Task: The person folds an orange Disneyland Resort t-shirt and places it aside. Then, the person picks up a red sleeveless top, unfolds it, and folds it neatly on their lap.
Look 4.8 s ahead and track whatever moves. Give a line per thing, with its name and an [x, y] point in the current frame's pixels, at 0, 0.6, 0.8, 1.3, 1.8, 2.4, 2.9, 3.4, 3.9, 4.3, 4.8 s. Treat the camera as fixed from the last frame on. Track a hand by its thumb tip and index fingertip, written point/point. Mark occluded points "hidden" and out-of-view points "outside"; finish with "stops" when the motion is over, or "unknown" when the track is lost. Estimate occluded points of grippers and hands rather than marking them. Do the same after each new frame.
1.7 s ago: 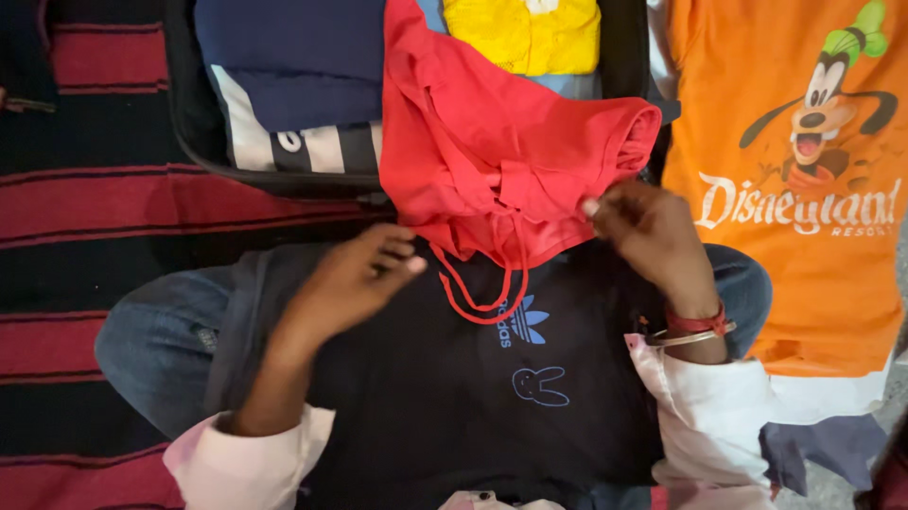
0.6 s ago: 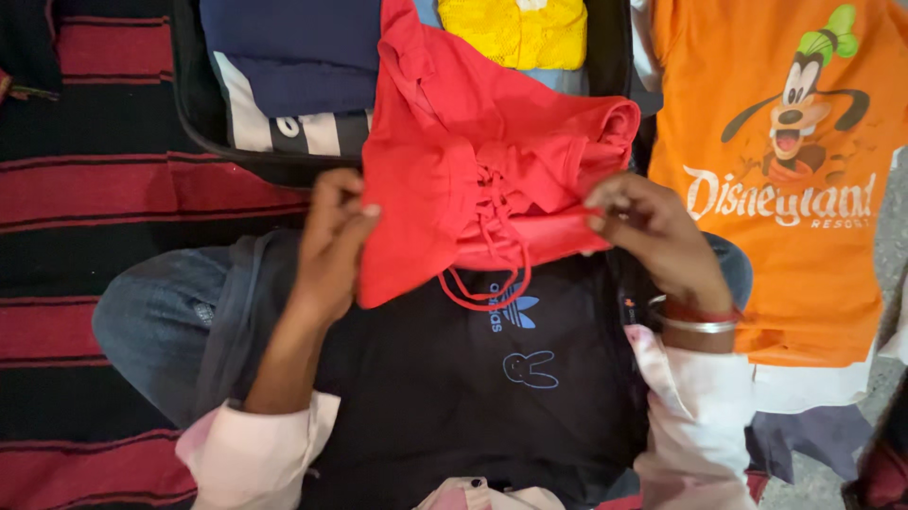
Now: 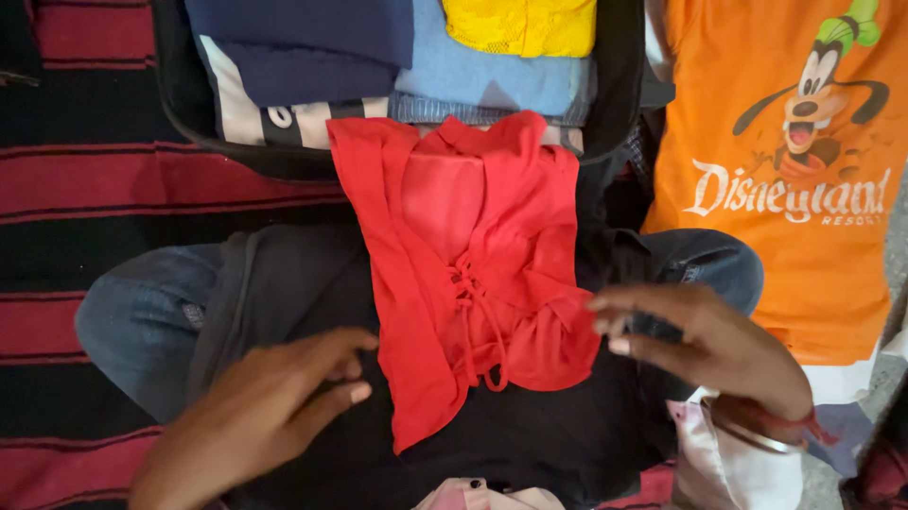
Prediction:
red sleeveless lace-up top: [465, 262] [465, 252] [462, 243] [458, 150] [458, 150] [470, 183] [470, 189] [469, 203] [469, 204] [474, 234] [464, 279]
left hand: [366, 392]/[374, 344] [385, 113]/[353, 117] [385, 109]/[384, 87] [312, 42]/outside [407, 259]/[393, 224] [418, 356]/[418, 313] [374, 341]/[381, 323] [356, 370]/[327, 345] [399, 360]/[363, 312] [355, 392]/[331, 350] [244, 481]/[237, 478]
right hand: [619, 344]/[593, 301] [533, 133]/[522, 112] [539, 122]/[520, 99] [607, 55]/[620, 10] [564, 221]/[572, 184] [580, 287]/[588, 273] [547, 338]/[540, 308] [623, 322]/[647, 299] [531, 326]/[543, 299] [616, 334]/[628, 321] [688, 394]/[688, 385]

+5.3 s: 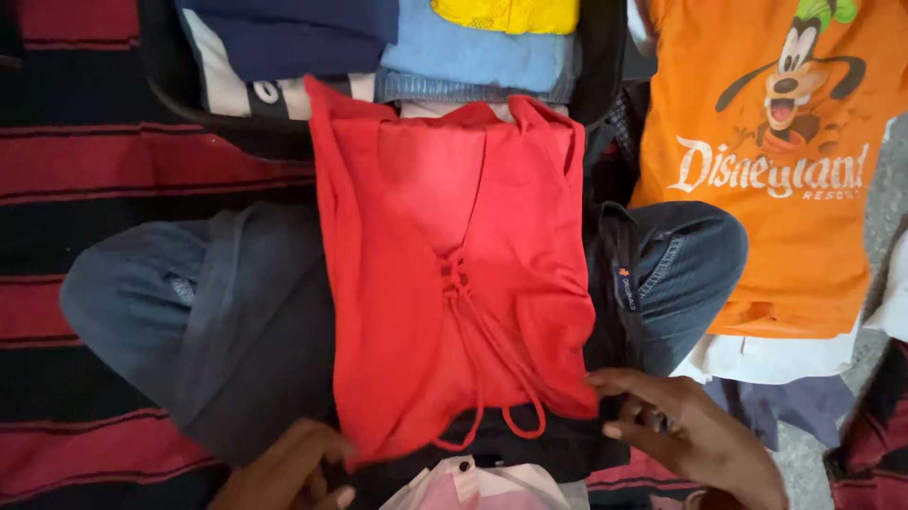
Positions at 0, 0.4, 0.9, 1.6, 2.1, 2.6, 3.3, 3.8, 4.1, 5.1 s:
red sleeveless lace-up top: [454, 266] [456, 265] [439, 222] [432, 146] [441, 156] [442, 163] [441, 170] [441, 173] [445, 198] [438, 68]
left hand: [347, 482]/[344, 455] [343, 315]/[336, 273] [330, 90]/[315, 52] [267, 48]/[244, 11] [312, 80]/[294, 59] [366, 101]/[359, 68] [363, 103]/[360, 84] [353, 78]/[345, 54] [360, 72]/[324, 80] unknown
right hand: [615, 425]/[595, 380] [640, 311]/[642, 272] [521, 109]/[527, 90] [582, 73]/[589, 63] [582, 64]/[595, 60] [495, 115]/[528, 111] [491, 128]/[502, 130] [541, 65]/[548, 75] [503, 77]/[519, 79] outside

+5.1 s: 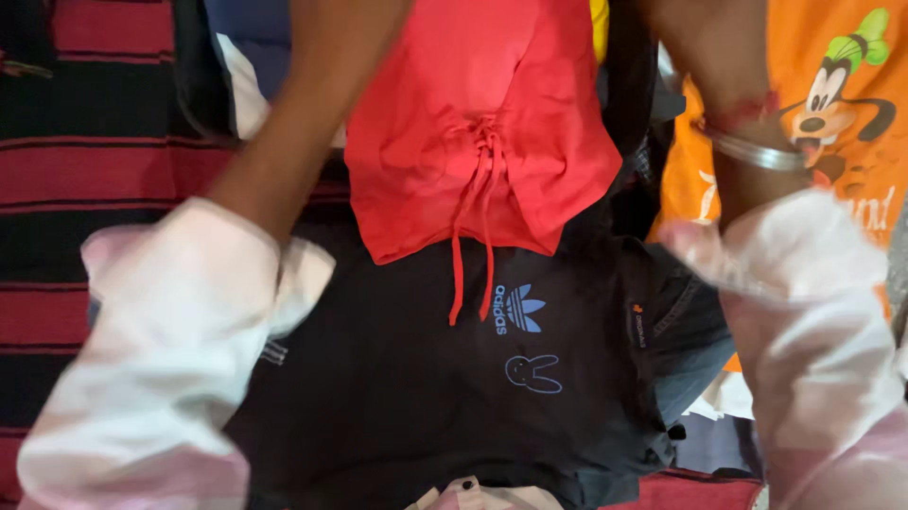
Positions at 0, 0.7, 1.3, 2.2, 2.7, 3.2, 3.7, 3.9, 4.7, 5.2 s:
red sleeveless lace-up top: [480, 120] [482, 122] [480, 133] [475, 130] [476, 138] [487, 137] [487, 135] [485, 131] [486, 143] [480, 150]
right hand: [643, 10]/[637, 11] [580, 213]/[579, 207] [609, 257]/[616, 202] [567, 257]/[578, 223] [661, 256]/[667, 245] [659, 296]/[649, 278] [611, 313]/[631, 270] [619, 308]/[629, 277] [645, 357]/[649, 337] [664, 367]/[682, 359]

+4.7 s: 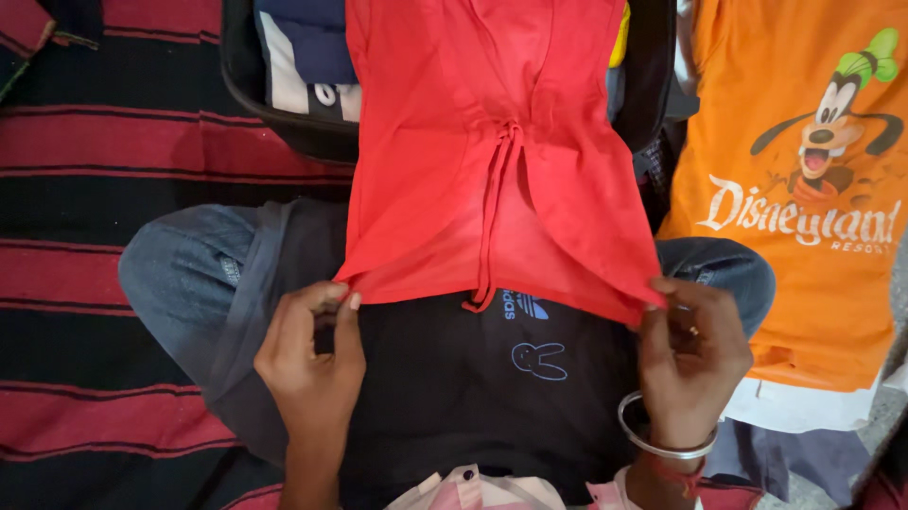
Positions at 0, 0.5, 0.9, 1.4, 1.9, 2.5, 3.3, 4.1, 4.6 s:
red sleeveless lace-up top: [502, 130] [496, 137] [493, 136] [505, 167] [494, 230] [476, 226] stops
left hand: [349, 293]/[338, 283] [312, 304]/[305, 294] [342, 306]/[327, 295] [365, 378]/[371, 361] [352, 472]/[348, 458] [381, 334]/[385, 300] [307, 34]/outside [316, 157]/[330, 121] [308, 139]/[298, 129]
right hand: [654, 307]/[659, 286] [672, 320]/[690, 310] [649, 327]/[651, 314] [727, 339]/[730, 342] [672, 418]/[663, 405] [669, 411]/[633, 392] [414, 217]/[400, 198] [348, 52]/[326, 16] [354, 2]/outside

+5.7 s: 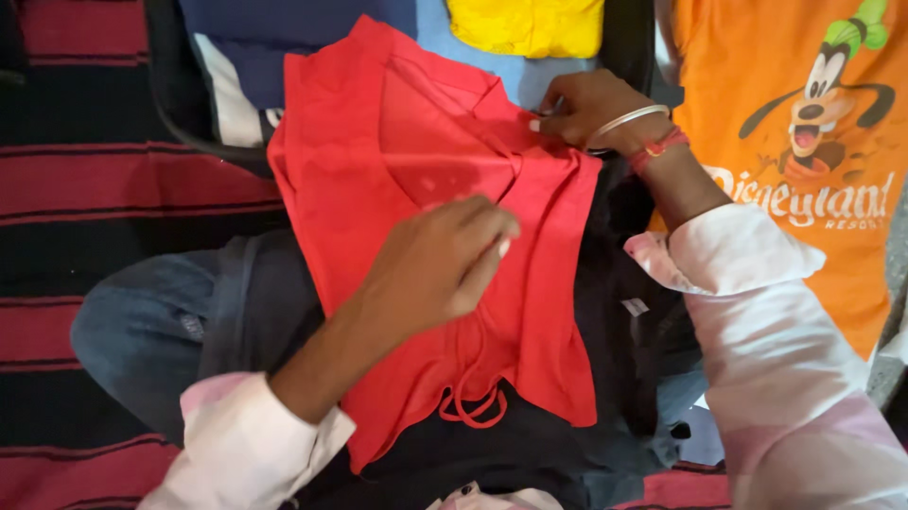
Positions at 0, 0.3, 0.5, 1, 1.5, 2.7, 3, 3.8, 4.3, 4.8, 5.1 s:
red sleeveless lace-up top: [457, 244] [462, 237] [462, 234] [469, 234] [474, 233] [486, 234] [478, 238] [485, 248] [488, 254] [483, 260] [476, 259]
left hand: [498, 246]/[501, 231] [541, 93]/[551, 48] [521, 91]/[534, 55] outside [602, 153]/[630, 137] [645, 163]/[663, 142] [620, 345]/[602, 323] [605, 388]/[591, 381] [653, 457]/[666, 418] [636, 490]/[672, 450] [558, 440]/[568, 403]
right hand: [536, 125]/[552, 108] [609, 103]/[619, 94] [633, 129]/[644, 131] [614, 187]/[624, 188] [618, 199]/[623, 198] [622, 207]/[636, 194] [622, 212]/[636, 201] [617, 225]/[633, 214] [623, 229]/[615, 203] [631, 229]/[619, 206] [645, 162]/[648, 151]

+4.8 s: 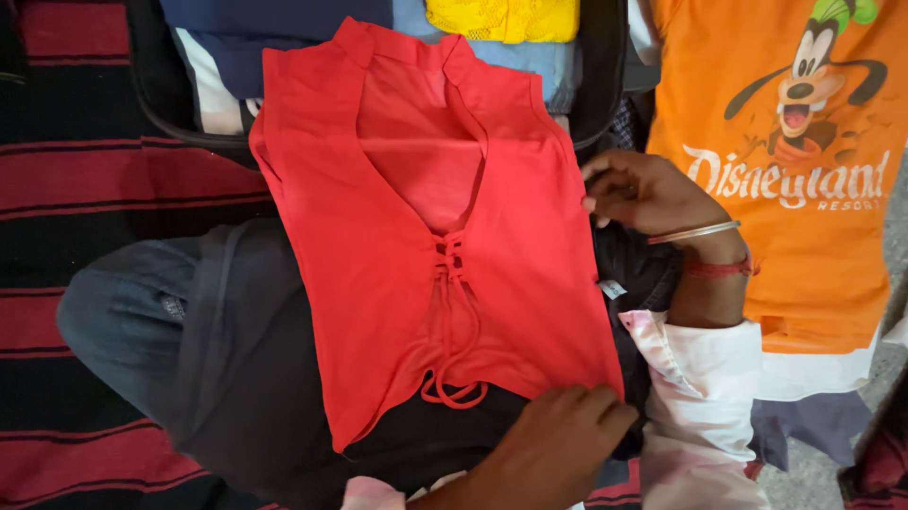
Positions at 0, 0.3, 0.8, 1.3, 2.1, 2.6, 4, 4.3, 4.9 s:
red sleeveless lace-up top: [443, 237] [428, 232] [425, 223] [426, 214] [414, 212] [397, 122] [424, 196] [427, 193] [436, 183]
left hand: [590, 461]/[625, 421] [505, 408]/[518, 373] [290, 55]/outside outside [269, 46]/[279, 19] outside [280, 396]/[309, 365] [360, 396]/[361, 367] [417, 376]/[426, 333]
right hand: [591, 205]/[579, 183] [599, 136]/[602, 125] [502, 84]/[514, 43] [504, 85]/[513, 73] [518, 27]/[522, 43] [560, 1]/outside [602, 359]/[595, 339] [561, 365]/[554, 340] [500, 364]/[487, 336]

